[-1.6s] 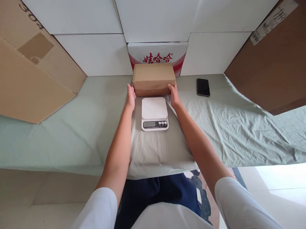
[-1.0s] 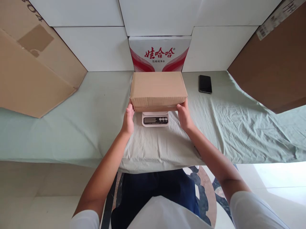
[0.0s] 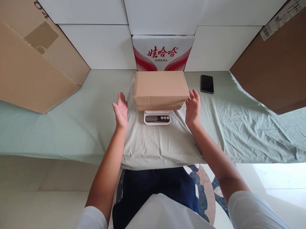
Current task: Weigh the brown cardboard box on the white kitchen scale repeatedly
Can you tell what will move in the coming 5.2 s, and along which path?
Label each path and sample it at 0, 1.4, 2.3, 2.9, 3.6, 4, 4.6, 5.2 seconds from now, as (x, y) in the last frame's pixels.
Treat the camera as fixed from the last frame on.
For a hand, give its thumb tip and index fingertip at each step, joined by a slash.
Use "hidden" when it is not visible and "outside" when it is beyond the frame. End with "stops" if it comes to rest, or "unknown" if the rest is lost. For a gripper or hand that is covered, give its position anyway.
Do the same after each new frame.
brown cardboard box: (161, 91) (161, 91) (160, 62) (157, 76) (157, 76) (157, 76) (157, 76) (156, 69)
left hand: (109, 103)/(121, 90) (118, 103)/(129, 92) (129, 73)/(137, 67) unknown
right hand: (192, 99)/(192, 89) (188, 99)/(185, 91) (180, 72)/(182, 62) (178, 77)/(181, 72) (193, 80)/(193, 76) (189, 79)/(189, 76) unknown

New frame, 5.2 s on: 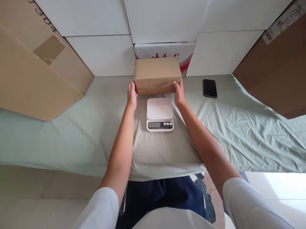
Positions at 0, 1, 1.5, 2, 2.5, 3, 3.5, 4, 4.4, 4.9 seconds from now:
brown cardboard box: (157, 76) (163, 97) stops
left hand: (131, 81)/(138, 80) (132, 111)/(138, 106) (132, 111)/(138, 105) (114, 106)/(122, 98) (118, 107)/(125, 98) (119, 107)/(128, 97) (120, 107)/(129, 96) (121, 108)/(130, 97) (122, 108)/(131, 97) (128, 110)/(137, 99)
right hand: (174, 81)/(173, 74) (180, 113)/(181, 100) (181, 113)/(183, 98) (197, 106)/(197, 95) (191, 107)/(191, 97) (190, 107)/(186, 98) (189, 108)/(184, 101) (189, 108)/(183, 101) (189, 108)/(183, 101) (186, 110)/(182, 101)

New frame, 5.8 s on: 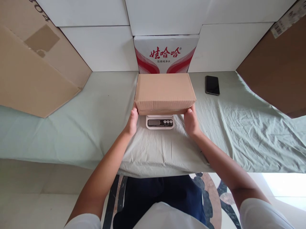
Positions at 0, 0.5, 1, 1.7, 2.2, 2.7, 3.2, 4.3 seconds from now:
brown cardboard box: (164, 94) (164, 94) (166, 80) (160, 79) (160, 78) (160, 78) (160, 79) (157, 68)
left hand: (130, 110)/(144, 99) (127, 111)/(143, 96) (128, 96)/(145, 84) unknown
right hand: (189, 109)/(184, 97) (188, 108)/(184, 95) (191, 93)/(187, 79) (177, 83)/(176, 76) (179, 84)/(181, 75) (179, 83)/(178, 74) (178, 84)/(178, 75) (175, 80)/(180, 64)

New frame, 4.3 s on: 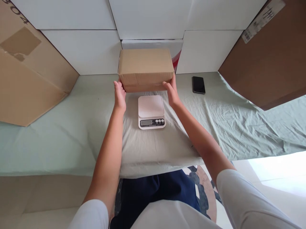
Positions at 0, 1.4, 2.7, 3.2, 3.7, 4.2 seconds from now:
brown cardboard box: (146, 70) (154, 95) stops
left hand: (115, 81)/(128, 74) (120, 113)/(133, 100) (101, 113)/(111, 97) (100, 113)/(113, 97) (117, 115)/(132, 102) (119, 116)/(133, 103)
right hand: (164, 81)/(168, 66) (172, 111)/(175, 94) (193, 102)/(192, 91) (192, 102)/(190, 93) (178, 106)/(173, 96) (177, 107)/(174, 94)

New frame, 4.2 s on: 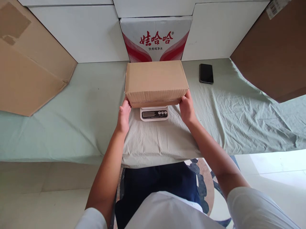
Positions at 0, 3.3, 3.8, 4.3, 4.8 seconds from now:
brown cardboard box: (156, 85) (150, 56) (153, 85) stops
right hand: (181, 97)/(178, 83) (175, 67)/(175, 47) (176, 98)/(177, 82) stops

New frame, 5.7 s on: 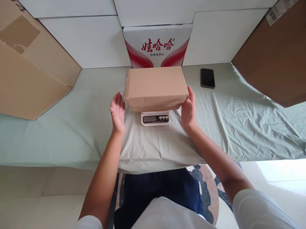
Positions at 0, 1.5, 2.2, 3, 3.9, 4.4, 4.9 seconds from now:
brown cardboard box: (156, 90) (156, 90) (155, 80) (153, 72) (152, 72) (155, 66) (155, 89)
left hand: (107, 109)/(118, 94) (116, 109)/(129, 94) (117, 97)/(131, 86) (111, 74)/(122, 69) (124, 76)/(134, 73) (116, 86)/(131, 74) (117, 113)/(132, 95)
right hand: (186, 99)/(188, 86) (183, 100)/(179, 91) (180, 90)/(178, 77) (176, 74)/(178, 66) (173, 73)/(167, 69) (183, 75)/(174, 65) (182, 99)/(176, 87)

